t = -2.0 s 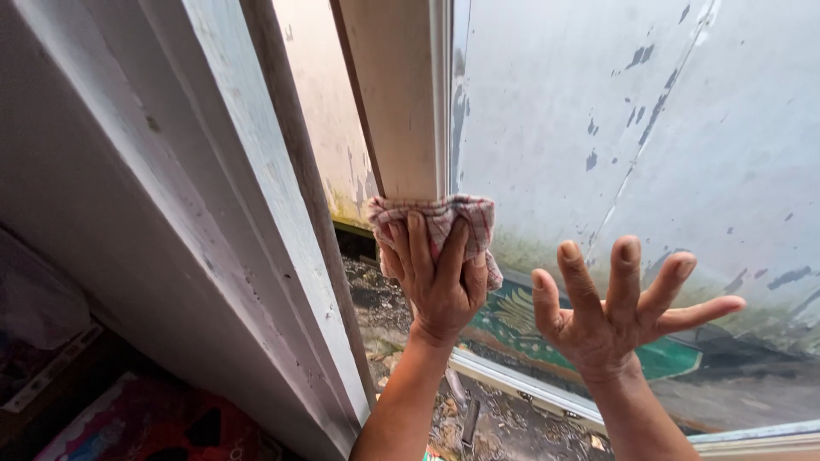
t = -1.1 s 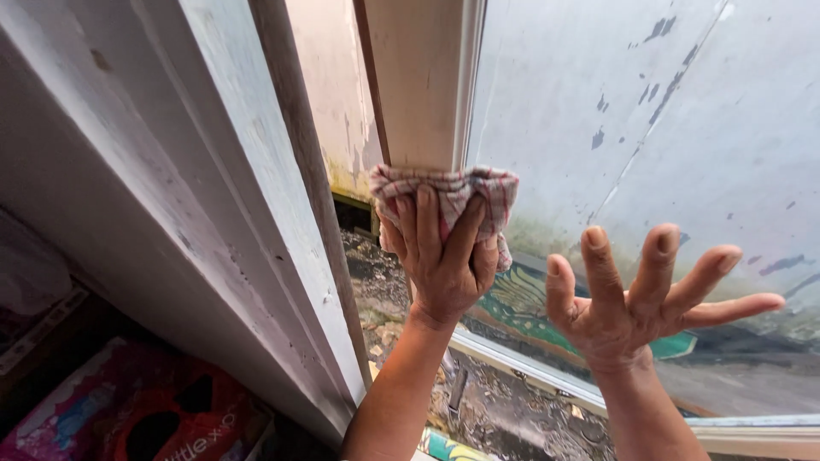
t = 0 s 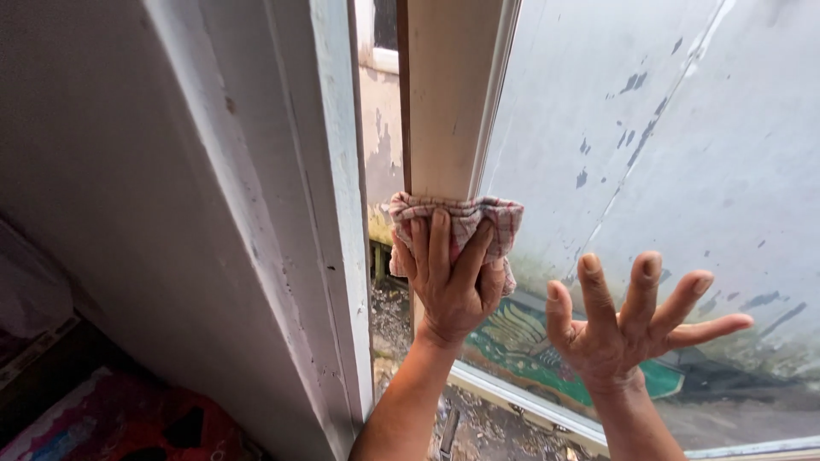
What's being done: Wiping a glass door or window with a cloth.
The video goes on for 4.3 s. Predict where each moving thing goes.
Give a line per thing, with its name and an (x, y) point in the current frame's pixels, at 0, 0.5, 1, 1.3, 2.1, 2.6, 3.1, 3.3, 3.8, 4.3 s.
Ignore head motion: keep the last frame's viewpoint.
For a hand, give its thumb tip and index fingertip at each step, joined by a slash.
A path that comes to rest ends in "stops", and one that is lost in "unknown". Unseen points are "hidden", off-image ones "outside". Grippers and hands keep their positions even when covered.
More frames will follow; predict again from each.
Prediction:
red and white checkered cloth: (455, 237) (468, 147) (450, 254) (439, 280) (470, 148) (456, 239) (438, 287) (445, 265) (455, 157) (460, 250)
left hand: (493, 255)/(489, 226) (522, 175)/(514, 127) (487, 276)/(482, 248) (473, 305)/(471, 277) (530, 178)/(520, 127) (498, 268)/(492, 230) (470, 309)/(467, 284) (483, 290)/(479, 259) (515, 187)/(499, 136) (498, 274)/(495, 243)
right hand: (558, 293)/(590, 253) (560, 299)/(587, 260) (567, 299)/(600, 259) (567, 300)/(599, 255) (565, 306)/(593, 266) (562, 306)/(594, 264) (560, 301)/(596, 262) (558, 301)/(591, 260) (553, 310)/(579, 271) (560, 310)/(594, 271)

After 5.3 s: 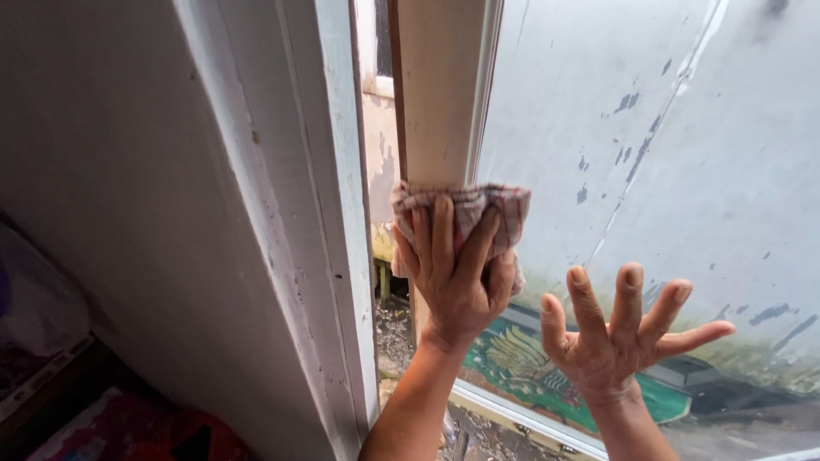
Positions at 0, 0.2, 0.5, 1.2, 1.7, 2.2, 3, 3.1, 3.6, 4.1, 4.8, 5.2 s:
red and white checkered cloth: (459, 230) (452, 164) (454, 156) (422, 307) (442, 278) (448, 262) (411, 334) (410, 328) (412, 335) (411, 362) (416, 353) (440, 295)
left hand: (503, 251)/(494, 214) (507, 190)/(495, 140) (509, 186)/(497, 139) (456, 324)/(450, 303) (484, 299)/(475, 269) (492, 285)/(484, 254) (441, 347)/(439, 326) (444, 341)/(441, 318) (446, 350)/(444, 330) (438, 374)/(437, 358) (443, 362)/(440, 346) (485, 317)/(475, 290)
right hand: (552, 304)/(576, 266) (552, 305)/(574, 265) (551, 310)/(576, 270) (548, 305)/(577, 265) (553, 314)/(584, 274) (560, 324)/(589, 285) (544, 333)/(572, 294) (528, 342)/(554, 307) (527, 356)/(553, 311) (549, 352)/(567, 308) (535, 340)/(565, 303) (539, 343)/(572, 308)

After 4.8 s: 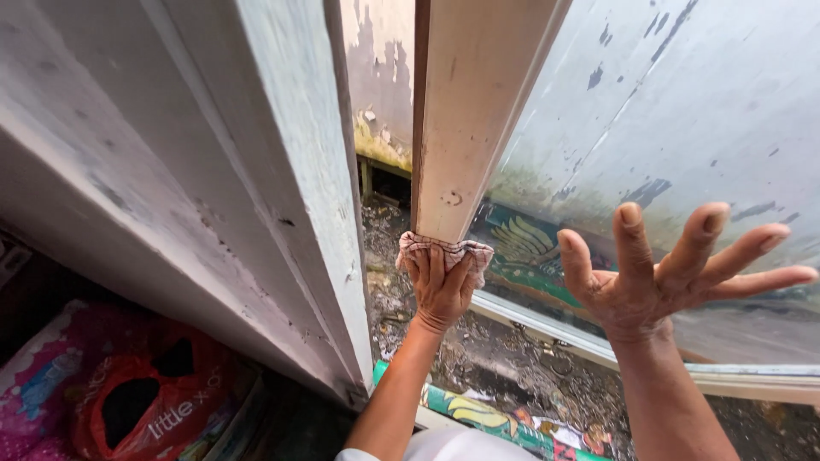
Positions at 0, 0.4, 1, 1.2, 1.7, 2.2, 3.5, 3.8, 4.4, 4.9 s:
red and white checkered cloth: (443, 257) (484, 197) (440, 253) (435, 261) (446, 251) (452, 236) (448, 264) (467, 232) (449, 258) (438, 277)
left hand: (470, 268)/(469, 252) (534, 222)/(527, 192) (474, 273)/(472, 252) (463, 273)/(463, 258) (475, 261)/(477, 247) (485, 254)/(490, 233) (473, 275)/(476, 266) (505, 253)/(505, 231) (482, 271)/(483, 257) (455, 290)/(462, 279)
right hand: (581, 249)/(632, 210) (588, 252)/(642, 216) (594, 262)/(639, 216) (597, 259)/(639, 213) (583, 256)/(634, 212) (530, 272)/(545, 240) (542, 268)/(559, 236) (539, 272)/(557, 243) (538, 269)/(556, 235) (544, 263)/(558, 232)

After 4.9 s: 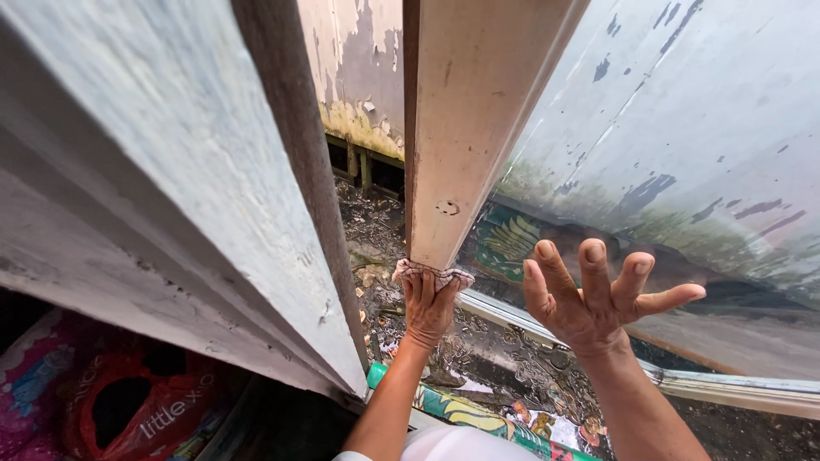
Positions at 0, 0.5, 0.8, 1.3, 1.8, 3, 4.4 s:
red and white checkered cloth: (433, 277) (451, 254) (462, 229) (441, 264) (431, 274) (457, 193) (461, 113)
left hand: (451, 289)/(457, 278) (483, 268)/(483, 253) (506, 253)/(504, 228) (476, 277)/(475, 263) (456, 286)/(455, 277) (513, 213)/(472, 179) (530, 131)/(497, 63)
right hand: (533, 266)/(544, 236) (540, 275)/(553, 246) (534, 283)/(549, 253) (528, 279)/(543, 248) (532, 265)/(543, 237) (525, 279)/(537, 253) (520, 277)/(522, 254)

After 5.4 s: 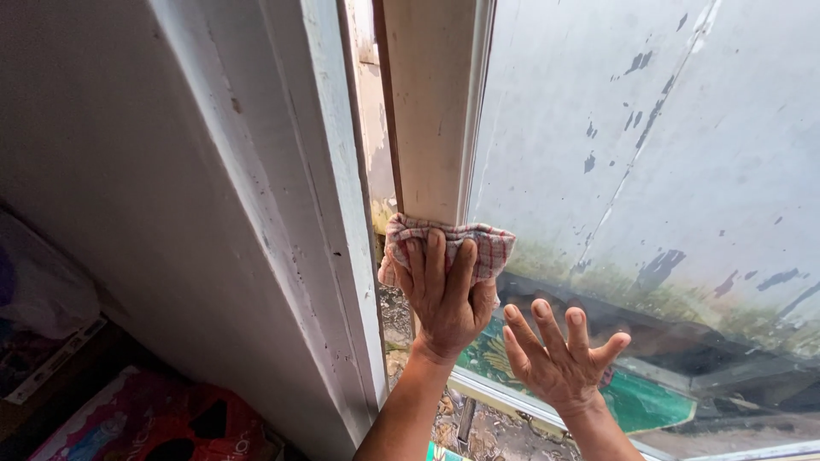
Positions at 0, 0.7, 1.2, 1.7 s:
red and white checkered cloth: (446, 255) (456, 185) (462, 270) (462, 293)
left hand: (488, 274)/(470, 243) (513, 208)/(484, 159) (501, 292)/(492, 262) (505, 320)/(491, 284)
right hand: (510, 331)/(511, 307) (514, 343)/(513, 317) (515, 344)/(516, 318) (634, 376)/(700, 343)

